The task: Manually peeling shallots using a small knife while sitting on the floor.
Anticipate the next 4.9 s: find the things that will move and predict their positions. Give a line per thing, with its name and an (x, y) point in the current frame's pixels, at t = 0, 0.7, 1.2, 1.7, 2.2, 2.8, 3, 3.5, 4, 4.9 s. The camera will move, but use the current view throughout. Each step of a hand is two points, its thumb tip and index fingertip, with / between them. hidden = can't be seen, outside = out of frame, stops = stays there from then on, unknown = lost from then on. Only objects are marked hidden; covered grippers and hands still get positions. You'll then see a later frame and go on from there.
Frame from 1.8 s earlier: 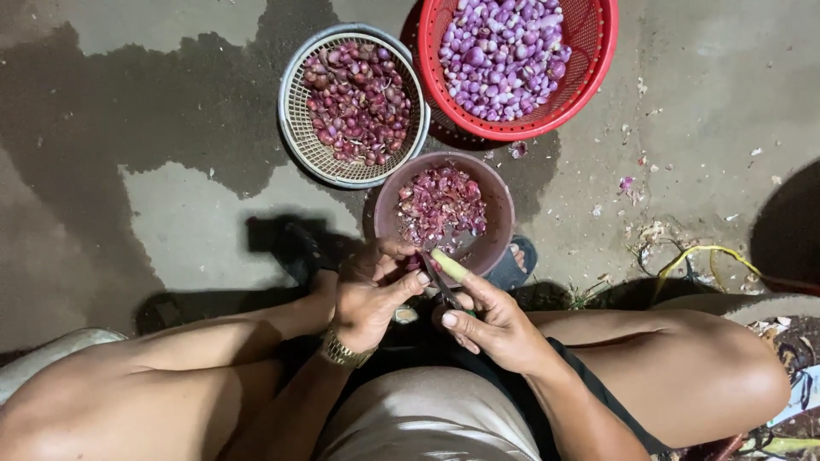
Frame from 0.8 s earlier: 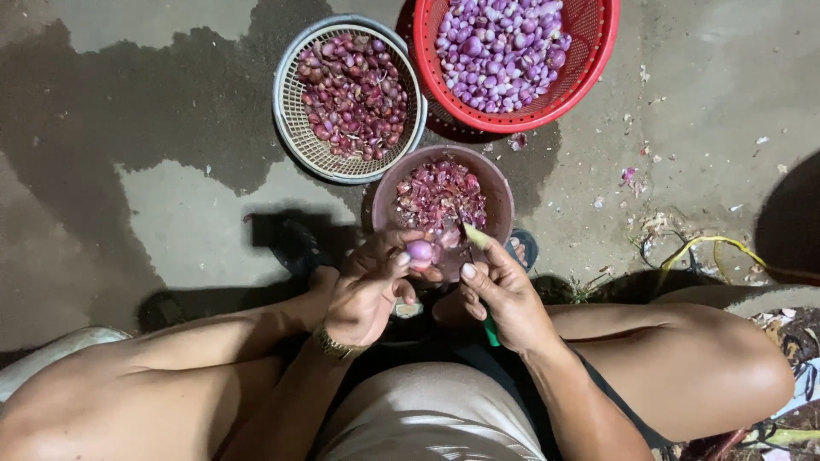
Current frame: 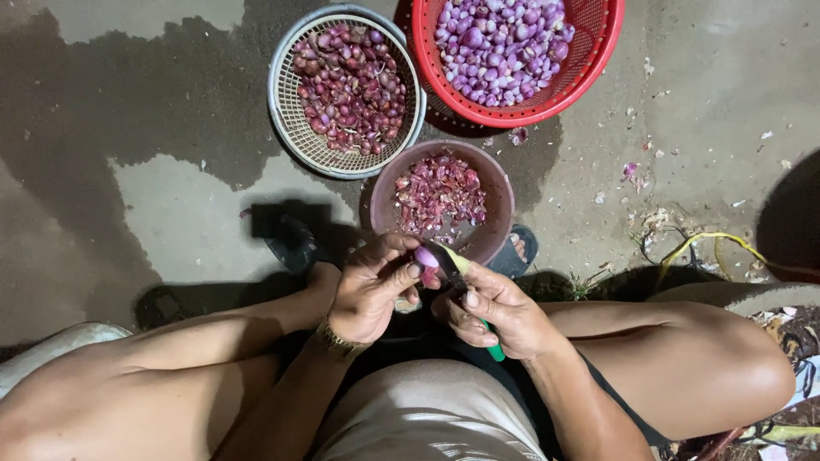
right hand: (469, 297)/(447, 253) (469, 279)/(455, 235) (467, 296)/(451, 247) (472, 291)/(454, 249) (467, 294)/(451, 249) (469, 297)/(448, 247) (468, 292)/(448, 248) (469, 294)/(453, 242) (465, 290)/(453, 246) (467, 278)/(459, 239)

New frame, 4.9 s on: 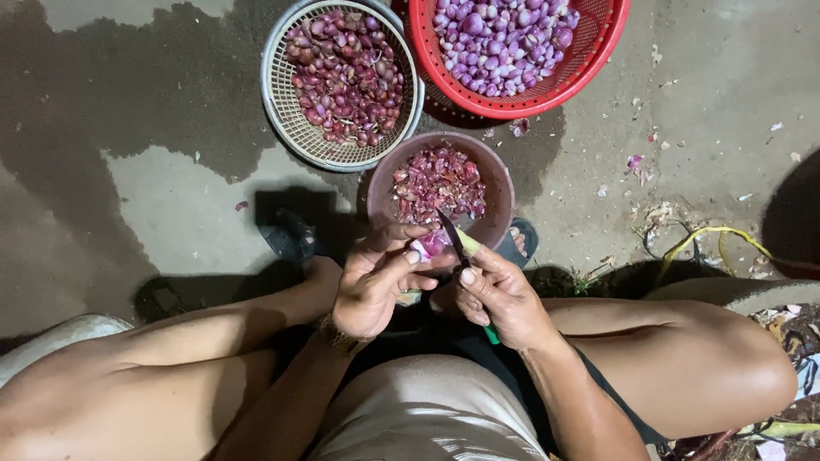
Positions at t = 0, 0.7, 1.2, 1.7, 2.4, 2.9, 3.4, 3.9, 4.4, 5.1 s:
small green-handled knife: (468, 273) (456, 282) (463, 277) (464, 277) (471, 268) (464, 280) (471, 267) (455, 281) (466, 278) (448, 283)
purple shallot: (424, 248) (429, 253) (430, 255) (431, 253) (406, 251) (399, 252) (399, 246) (390, 253) stops
left hand: (415, 253)/(423, 229) (427, 259)/(417, 236) (420, 261)/(414, 258) (428, 262)/(419, 250) (423, 260)/(422, 236) (430, 257)/(423, 236) (421, 251)/(422, 224) (425, 261)/(411, 245) (419, 259)/(421, 243) (417, 259)/(410, 240)
right hand: (468, 275)/(460, 235) (452, 290)/(446, 234) (459, 282)/(456, 228) (463, 279)/(453, 226) (466, 267)/(462, 219) (461, 283)/(448, 235) (467, 272)/(460, 222) (455, 298)/(443, 242) (463, 287)/(454, 241) (452, 300)/(440, 246)

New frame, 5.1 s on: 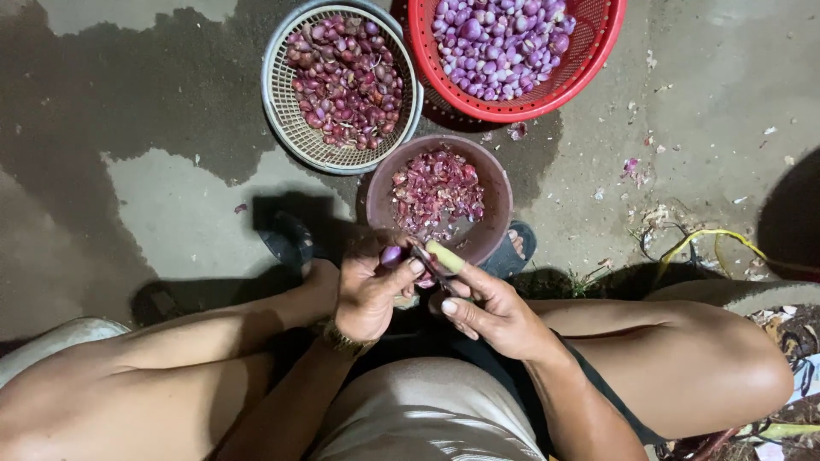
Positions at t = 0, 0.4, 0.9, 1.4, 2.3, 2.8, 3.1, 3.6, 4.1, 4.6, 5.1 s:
small green-handled knife: (447, 287) (461, 285) (465, 277) (462, 282) (450, 285) (459, 283) (463, 278) (466, 278) (465, 269) (482, 262) (473, 256)
purple shallot: (391, 256) (394, 256) (394, 254) (395, 261) (388, 255) (391, 255) (392, 253) (396, 253) (397, 240) (434, 189) (479, 128)
small pale shallot: (416, 255) (421, 255) (422, 251) (431, 257) (417, 253) (422, 251) (419, 251) (423, 249) (421, 238) (458, 218) hidden
left hand: (416, 262)/(409, 244) (417, 263)/(411, 244) (420, 260)/(419, 233) (429, 267)/(426, 243) (425, 265)/(414, 252) (417, 256)/(416, 239) (412, 254)/(412, 234) (414, 261)/(416, 239) (413, 243)/(411, 225) (457, 233)/(446, 213) (486, 97)/(488, 109)
right hand: (451, 303)/(439, 250) (457, 293)/(450, 247) (458, 283)/(458, 224) (460, 289)/(450, 245) (445, 296)/(436, 246) (455, 288)/(448, 246) (459, 287)/(453, 240) (465, 283)/(456, 237) (463, 257)/(459, 217) (479, 262)/(479, 202) (471, 245)/(474, 203)

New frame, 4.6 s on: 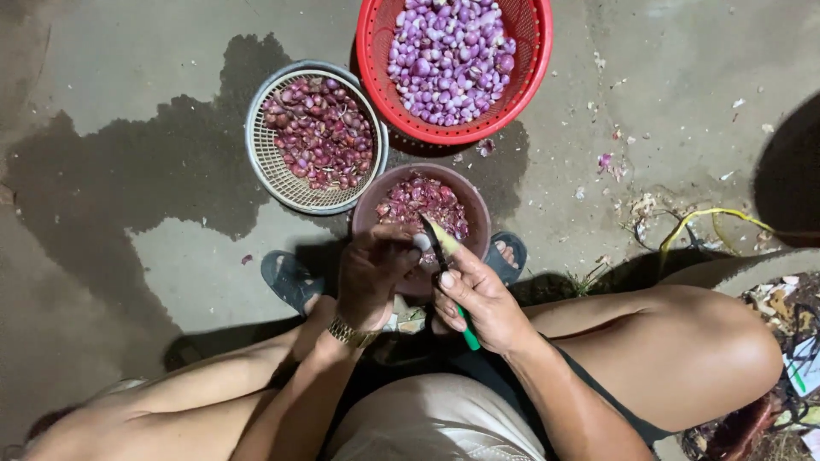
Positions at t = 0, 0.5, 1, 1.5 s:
small green-handled knife: (447, 277) (449, 273) (447, 274) (425, 295)
purple shallot: (397, 219) (422, 162) (397, 241) (402, 265)
left hand: (422, 254)/(410, 238) (418, 136)/(429, 144) (396, 245)/(398, 226) (403, 277)/(393, 257)
right hand: (443, 277)/(437, 224) (443, 263)/(443, 225) (442, 269)/(436, 229) (420, 298)/(403, 254)

